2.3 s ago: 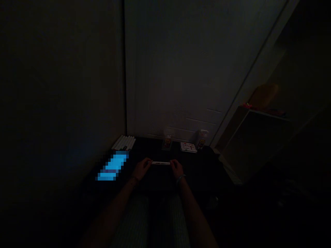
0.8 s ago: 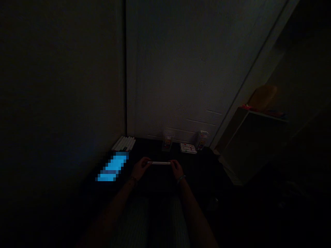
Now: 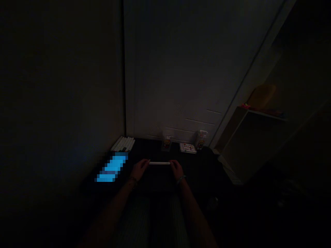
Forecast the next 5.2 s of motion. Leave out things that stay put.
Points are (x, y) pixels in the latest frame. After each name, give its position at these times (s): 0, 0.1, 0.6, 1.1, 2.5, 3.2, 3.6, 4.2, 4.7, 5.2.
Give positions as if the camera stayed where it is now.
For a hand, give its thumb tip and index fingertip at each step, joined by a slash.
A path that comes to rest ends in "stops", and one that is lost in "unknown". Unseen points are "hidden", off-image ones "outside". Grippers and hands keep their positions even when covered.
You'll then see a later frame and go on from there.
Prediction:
white marker pen: (160, 163) (159, 164) (160, 163) (158, 162) (165, 165) stops
left hand: (150, 162)/(150, 163) (150, 162)/(150, 164) (150, 162)/(151, 161) (147, 159)/(148, 157) (164, 171)/(163, 164) (165, 175)/(166, 169) stops

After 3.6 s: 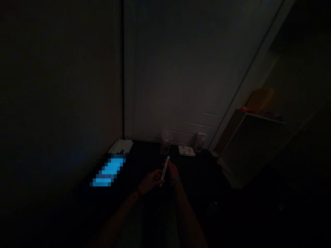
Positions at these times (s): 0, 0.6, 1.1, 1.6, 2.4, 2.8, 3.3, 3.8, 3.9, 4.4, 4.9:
white marker pen: (164, 171) (166, 170) (166, 170) (164, 169) (162, 171) (165, 165) (169, 134) (167, 138) hidden hidden hidden
left hand: (164, 181)/(165, 173) (164, 181)/(165, 175) (164, 181)/(166, 175) (165, 181)/(165, 173) (164, 180)/(166, 175) (159, 172)/(162, 172) (152, 167)/(157, 167) (154, 169)/(158, 170) (155, 169)/(159, 170) stops
right hand: (170, 161)/(165, 160) (171, 161)/(166, 160) (172, 162)/(167, 160) (168, 164)/(166, 165) (164, 162)/(160, 162) (171, 158)/(167, 157) (176, 129)/(176, 129) (168, 135)/(171, 136) (168, 136)/(171, 138) (173, 149)/(177, 147) (160, 150)/(173, 144)

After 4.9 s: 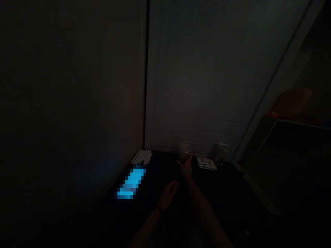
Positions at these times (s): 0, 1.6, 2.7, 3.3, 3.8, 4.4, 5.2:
white marker pen: hidden (153, 157) (184, 180) (180, 178) (179, 181) (181, 178) (180, 177)
left hand: (178, 184)/(181, 186) (154, 160)/(151, 160) (179, 179)/(181, 181) (174, 172)/(175, 177) (172, 173)/(175, 179) (174, 173)/(174, 179) (172, 173)/(174, 176)
right hand: (179, 161)/(192, 155) (190, 176)/(187, 175) (188, 183)/(186, 178) (187, 182)/(190, 171) (188, 181)/(186, 181) (192, 179)/(190, 179) (193, 178)/(191, 181)

